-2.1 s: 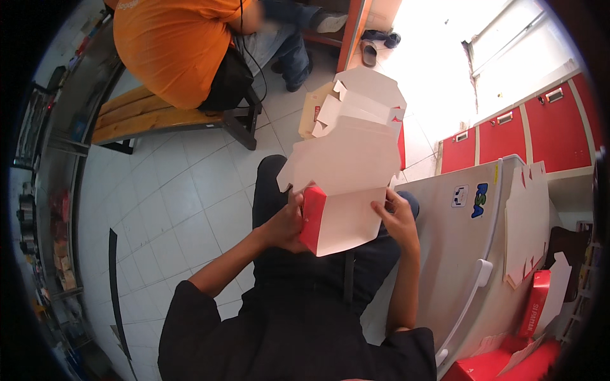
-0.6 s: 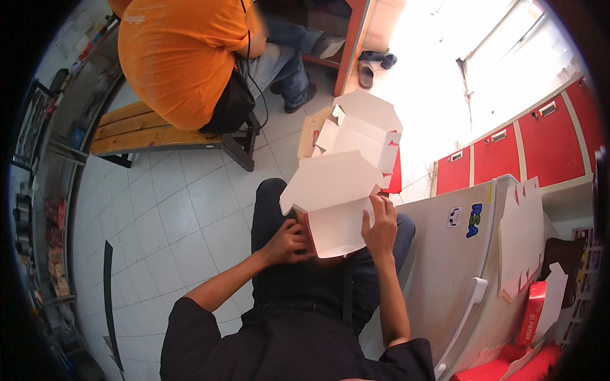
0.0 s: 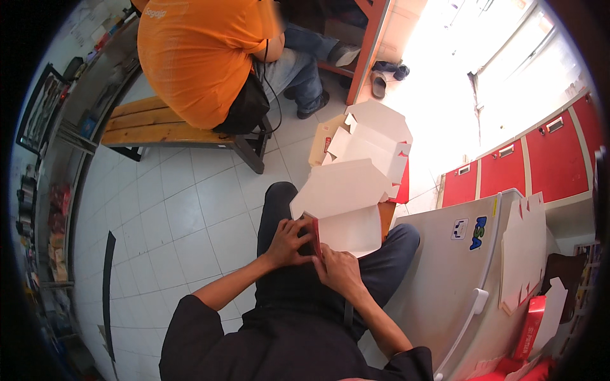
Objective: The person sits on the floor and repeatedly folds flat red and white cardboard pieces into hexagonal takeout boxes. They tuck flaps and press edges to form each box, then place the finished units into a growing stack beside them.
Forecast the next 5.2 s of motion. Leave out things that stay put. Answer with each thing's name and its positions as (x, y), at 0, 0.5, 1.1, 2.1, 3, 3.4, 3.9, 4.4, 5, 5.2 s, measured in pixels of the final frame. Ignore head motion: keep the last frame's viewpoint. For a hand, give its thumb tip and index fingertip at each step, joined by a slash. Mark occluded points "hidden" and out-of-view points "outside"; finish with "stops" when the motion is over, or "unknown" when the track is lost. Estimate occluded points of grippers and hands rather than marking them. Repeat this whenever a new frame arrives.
red and white cardboard takeout box: (343, 211) (341, 204) (340, 199) (356, 199) (355, 228) (376, 231) stops
red and white cardboard takeout box: (372, 143) (372, 143) (372, 143) (372, 143) (370, 144) (378, 140) (264, 151) (256, 188) (248, 177) (244, 174)
left hand: (314, 255)/(314, 236) (319, 253)/(316, 220) (322, 244)/(311, 220) (309, 203)/(307, 206) (325, 207)/(323, 205) (317, 205)/(312, 209) (261, 167)/(254, 151) (268, 183)/(269, 175) (258, 197)/(274, 178) (251, 193)/(267, 176)
right hand: (317, 257)/(323, 250) (323, 229)/(325, 228) (348, 201)/(356, 198) (373, 209)/(371, 218) (398, 174)/(403, 174) (415, 145)/(413, 147) (299, 230)/(294, 197) (302, 225)/(295, 214) (297, 207)/(291, 193) (288, 212)/(282, 192)

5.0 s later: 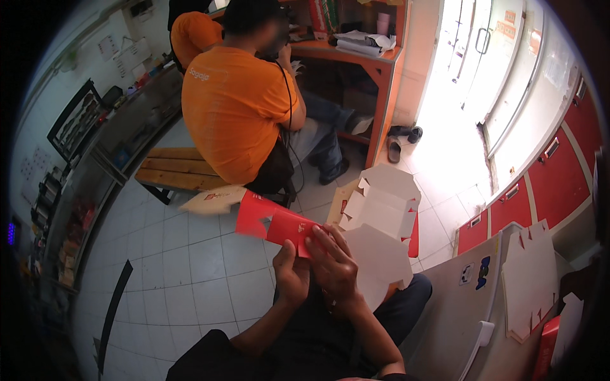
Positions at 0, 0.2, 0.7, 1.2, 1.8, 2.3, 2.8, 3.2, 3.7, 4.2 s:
red and white cardboard takeout box: (274, 223) (271, 221) (259, 225) (295, 265) (283, 283) (273, 277) (279, 250) (287, 277) (302, 299) (298, 289)
left hand: (281, 241)/(296, 228) (275, 239)/(289, 227) (286, 247)/(300, 235) (275, 276)/(283, 275) (270, 276)/(266, 249) (257, 264)/(261, 242) (259, 280)/(257, 269) (284, 297)/(287, 293) (298, 298)/(302, 303) (291, 285)/(294, 291)
right hand: (313, 253)/(308, 240) (305, 257)/(301, 239) (302, 251)/(307, 234) (310, 248)/(305, 237) (287, 279)/(286, 267) (272, 296)/(277, 263) (315, 246)/(323, 235) (307, 259)/(303, 252) (309, 296)/(302, 277) (296, 275)/(294, 263)

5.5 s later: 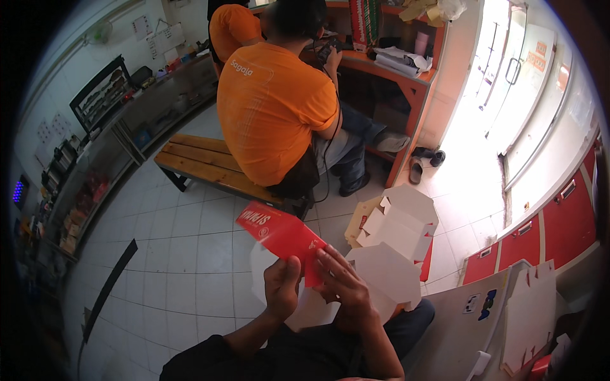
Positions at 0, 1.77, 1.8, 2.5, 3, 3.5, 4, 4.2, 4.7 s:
red and white cardboard takeout box: (291, 252) (342, 295) (344, 284) (363, 258) (383, 309) (399, 294) (371, 279) (375, 276) (378, 279)
left hand: (290, 260)/(305, 254) (290, 294)/(326, 275) (287, 290)/(322, 269) (323, 307)/(340, 270) (346, 350)/(373, 324) (327, 306)/(330, 303) (338, 316)/(342, 313) (341, 318)/(343, 311) (344, 317)/(345, 311)
right hand: (314, 289)/(315, 261) (392, 275)/(387, 263) (397, 275)/(391, 262) (376, 316)/(401, 267) (392, 313)/(391, 307) (400, 315)/(408, 304) (394, 290)/(400, 282) (402, 287)/(410, 274) (404, 287)/(414, 277)

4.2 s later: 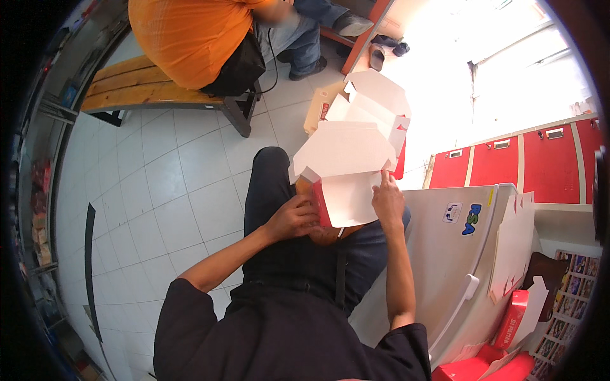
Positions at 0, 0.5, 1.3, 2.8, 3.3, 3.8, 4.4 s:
red and white cardboard takeout box: (345, 175) (346, 177) (349, 175) (363, 169) (380, 166) (365, 169) (370, 181)
red and white cardboard takeout box: (372, 107) (372, 107) (372, 107) (372, 107) (372, 107) (370, 111) (392, 107)
left hand: (315, 228)/(316, 221) (318, 226)/(318, 219) (317, 220)/(315, 190) (312, 171)/(305, 173) stops
right hand: (376, 188)/(384, 173) (381, 190)/(391, 178) (318, 195)/(325, 196) (374, 184)/(369, 187) (405, 163)/(400, 168) (391, 141)/(394, 143) (422, 124)/(423, 126)

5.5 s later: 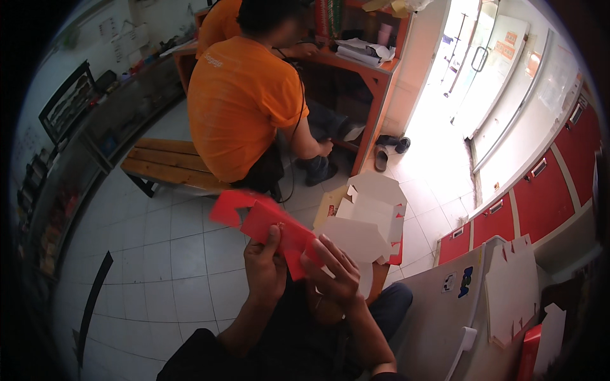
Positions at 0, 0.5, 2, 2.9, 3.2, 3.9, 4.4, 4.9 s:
red and white cardboard takeout box: (272, 229) (268, 211) (252, 302) (283, 257) (285, 282) (276, 308) (265, 304) (259, 244)
left hand: (269, 227)/(275, 220) (282, 233)/(300, 228) (242, 288)/(230, 258) (256, 292)/(260, 276) (271, 304)/(277, 292) (269, 304)/(274, 307) (268, 298)/(269, 298) (247, 254)/(254, 247)
right hand: (311, 272)/(305, 258) (314, 271)/(315, 253) (249, 327)/(247, 286) (322, 259)/(334, 243) (303, 273)/(296, 258) (284, 297)/(280, 287) (276, 288)/(271, 284) (277, 290)/(273, 279)

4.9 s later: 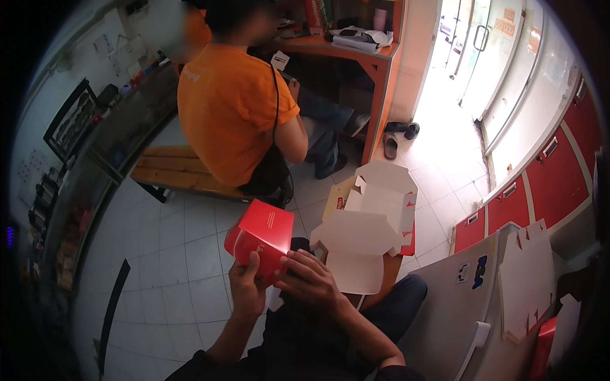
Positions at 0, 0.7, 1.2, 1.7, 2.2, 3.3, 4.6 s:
red and white cardboard takeout box: (263, 242) (284, 228) (349, 301) (352, 261) (319, 233) (348, 241) (352, 275)
left hand: (250, 253)/(258, 245) (297, 250)/(314, 252) (255, 270)/(283, 260) (325, 291)/(325, 252) (278, 274)/(305, 246) (316, 276)/(315, 230) (329, 325)/(339, 301)
right hand: (283, 287)/(276, 277) (307, 259)/(315, 237) (355, 291)/(361, 265) (390, 278)/(399, 261) (404, 274)/(404, 249) (371, 292)/(390, 264) (373, 290)/(370, 287)

